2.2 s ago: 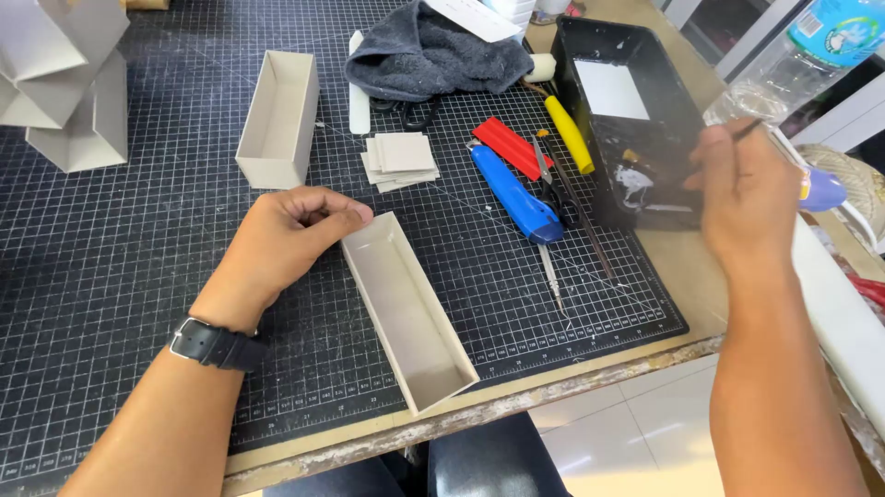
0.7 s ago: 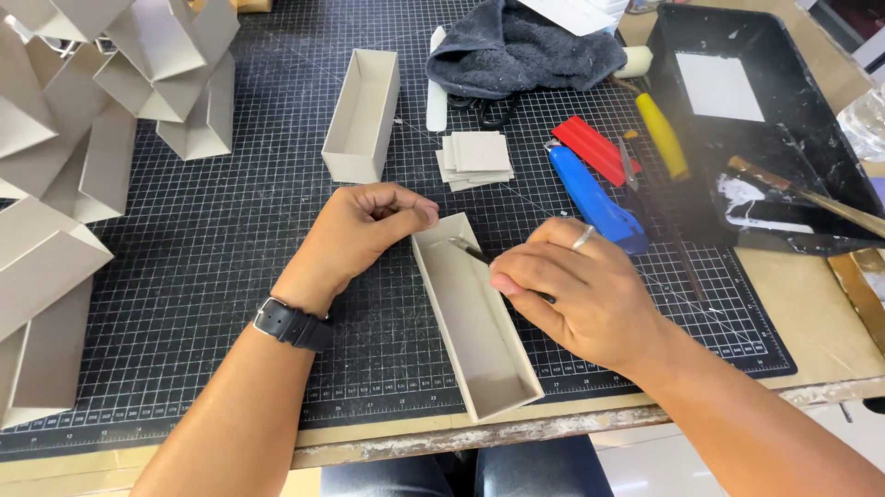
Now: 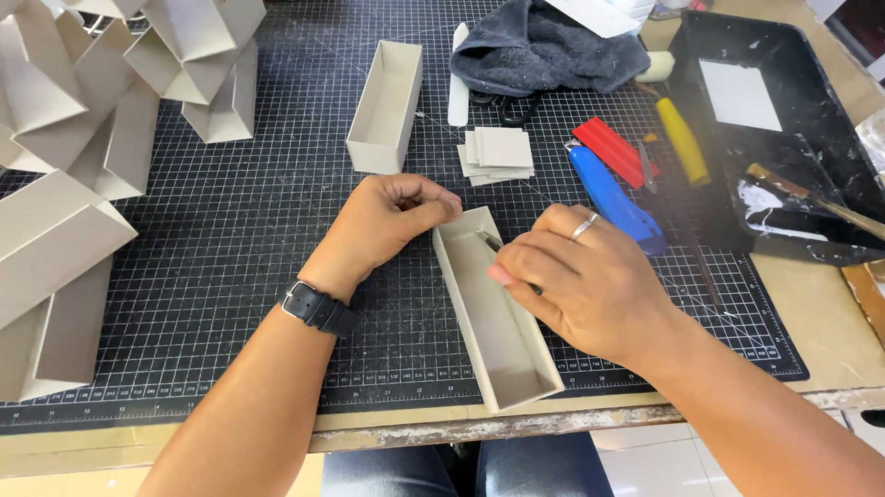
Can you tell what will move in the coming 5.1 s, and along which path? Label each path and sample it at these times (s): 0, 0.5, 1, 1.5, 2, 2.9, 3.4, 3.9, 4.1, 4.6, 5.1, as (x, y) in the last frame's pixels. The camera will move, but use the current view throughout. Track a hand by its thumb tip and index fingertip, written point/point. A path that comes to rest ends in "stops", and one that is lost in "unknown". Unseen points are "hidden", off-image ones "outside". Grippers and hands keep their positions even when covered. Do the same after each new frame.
thin black paintbrush: (501, 250) (493, 256) (496, 247) (498, 262) outside (685, 216) (535, 246) (536, 248) (543, 242) (546, 250) (541, 255)
right hand: (497, 264)/(514, 269) (487, 263)/(500, 267) (491, 259)/(507, 261) (501, 269)/(489, 260) outside unknown

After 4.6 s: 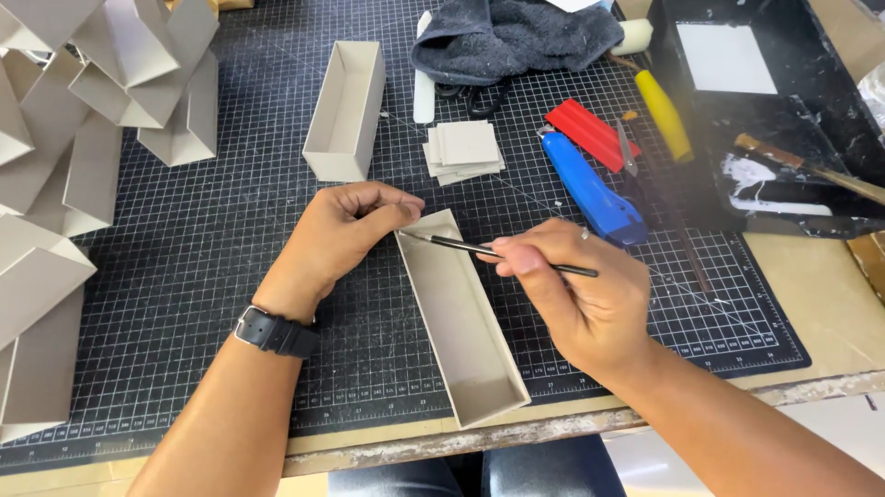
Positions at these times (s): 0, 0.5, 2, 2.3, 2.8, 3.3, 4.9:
long grey open cardboard box: (460, 318) (458, 318) (453, 321) (453, 321) (454, 320) (453, 320) (439, 310)
thin black paintbrush: (498, 253) (495, 259) (476, 263) (473, 263) (490, 264) (482, 270) hidden
left hand: (413, 209)/(423, 211) (413, 209)/(423, 210) (411, 210)/(422, 209) (413, 209)/(423, 209) (412, 208)/(424, 210) (387, 209)/(397, 187) (447, 389)/(462, 346)
right hand: (520, 255)/(501, 251) (512, 263)/(497, 257) (487, 265)/(478, 260) (484, 267)/(473, 260) (505, 268)/(494, 261) (491, 271)/(483, 269) unknown

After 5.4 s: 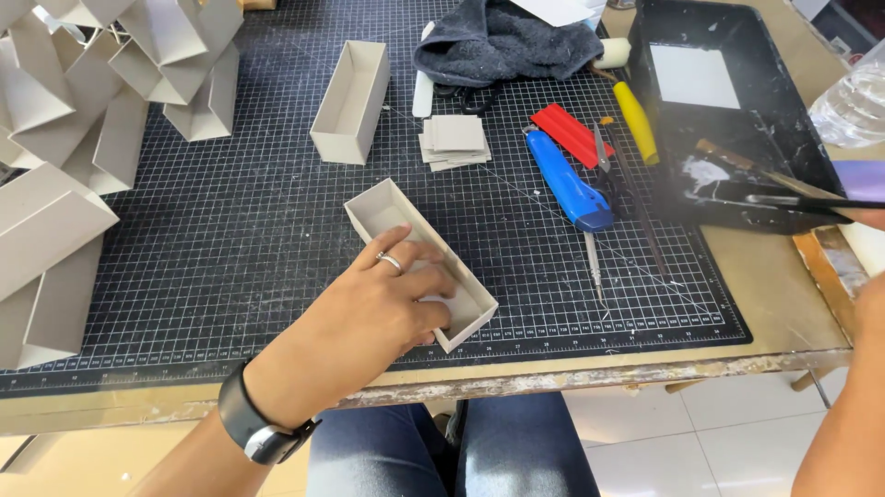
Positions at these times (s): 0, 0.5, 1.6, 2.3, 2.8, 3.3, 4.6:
long grey open cardboard box: (420, 262) (425, 264) (425, 272) (418, 286) (418, 286) (421, 287) (422, 265)
thin black paintbrush: (809, 203) (708, 378) (662, 392) (677, 403) (662, 423) (664, 409) (723, 368)
left hand: (428, 332)/(440, 325) (439, 321)/(460, 326) (439, 316)/(468, 322) (448, 346)/(475, 341) (455, 354)/(478, 343) (463, 353)/(480, 350) (451, 345)/(464, 347)
right hand: (882, 235)/(852, 213) (861, 426)/(751, 393) (769, 433)/(711, 398) (804, 442)/(749, 408) (781, 457)/(724, 424) (781, 442)/(718, 411) (851, 393)/(787, 371)

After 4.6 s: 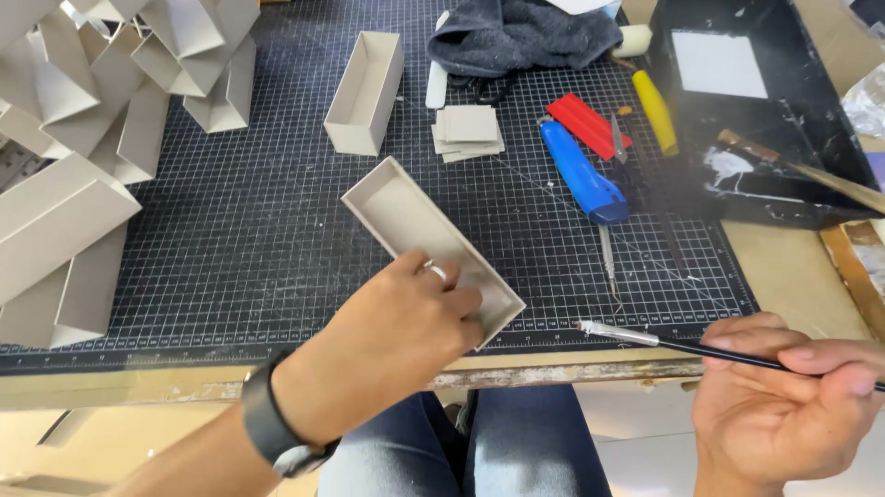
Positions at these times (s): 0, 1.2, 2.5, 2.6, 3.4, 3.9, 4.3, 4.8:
long grey open cardboard box: (431, 251) (453, 259) (444, 243) (442, 235) (449, 247) (446, 251) (460, 265) (469, 281)
thin black paintbrush: (733, 356) (729, 366) (864, 193) (823, 253) (670, 399) (670, 394) (703, 370) (718, 410)
left hand: (458, 330)/(472, 332) (467, 331)/(467, 347) (434, 289)/(491, 265) (432, 279)/(479, 250) (431, 301)/(471, 268) (426, 303)/(464, 271) (446, 314)/(467, 270) (450, 327)/(477, 279)
right hand: (865, 382)/(800, 360) (858, 385)/(798, 368) outside outside (791, 444)/(734, 407) (778, 443)/(721, 405) (806, 420)/(757, 383) (842, 453)/(771, 414)

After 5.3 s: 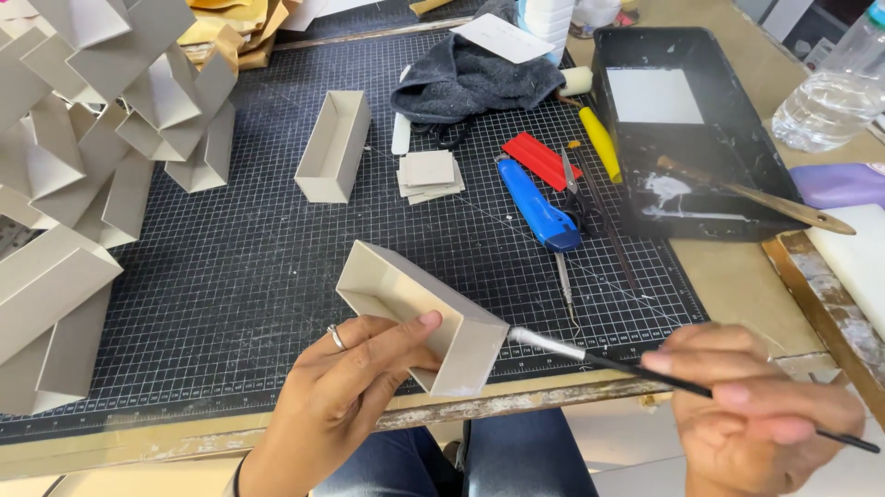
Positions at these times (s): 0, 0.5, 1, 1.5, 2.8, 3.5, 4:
long grey open cardboard box: (422, 313) (427, 311) (415, 301) (417, 284) (412, 300) stops
thin black paintbrush: (689, 388) (695, 369) (821, 215) (768, 186) (645, 357) (644, 368) (663, 375)
left hand: (412, 361)/(431, 318) (416, 363)/(436, 321) (412, 352)/(445, 310) (415, 331)/(444, 292) (415, 343)/(433, 288) stops
right hand: (782, 425)/(740, 385) (798, 409)/(747, 380) (870, 211)/(806, 215) (816, 170)/(776, 183) (733, 392)/(693, 367) (734, 400)/(691, 374) (755, 411)/(715, 379)

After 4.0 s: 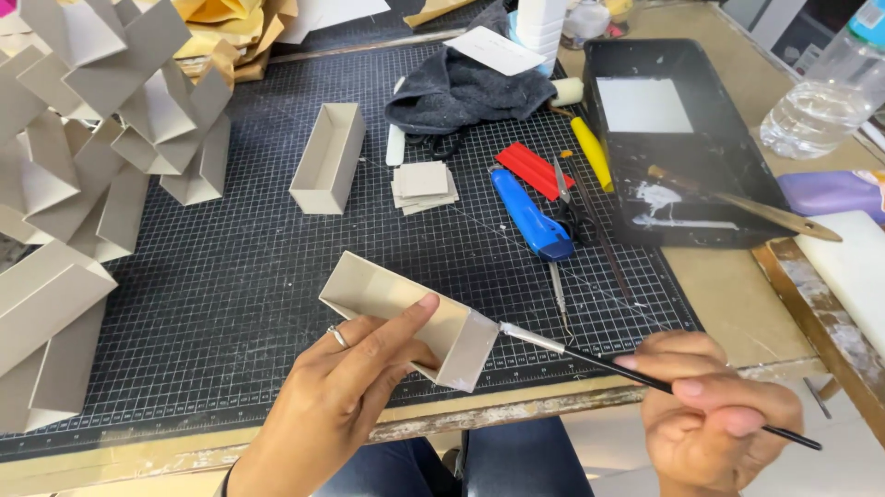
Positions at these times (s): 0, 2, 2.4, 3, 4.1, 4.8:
long grey open cardboard box: (409, 318) (431, 335) (433, 332) (435, 329) stops
thin black paintbrush: (655, 384) (779, 189) (655, 213) (444, 255) (429, 272) (433, 265)
left hand: (406, 360)/(425, 302) (340, 287)/(317, 213) (393, 299)/(349, 217) (407, 312)/(349, 235) (406, 312)/(358, 242) (406, 311)/(360, 242)
right hand: (745, 419)/(707, 388) (802, 152)/(782, 181) unknown

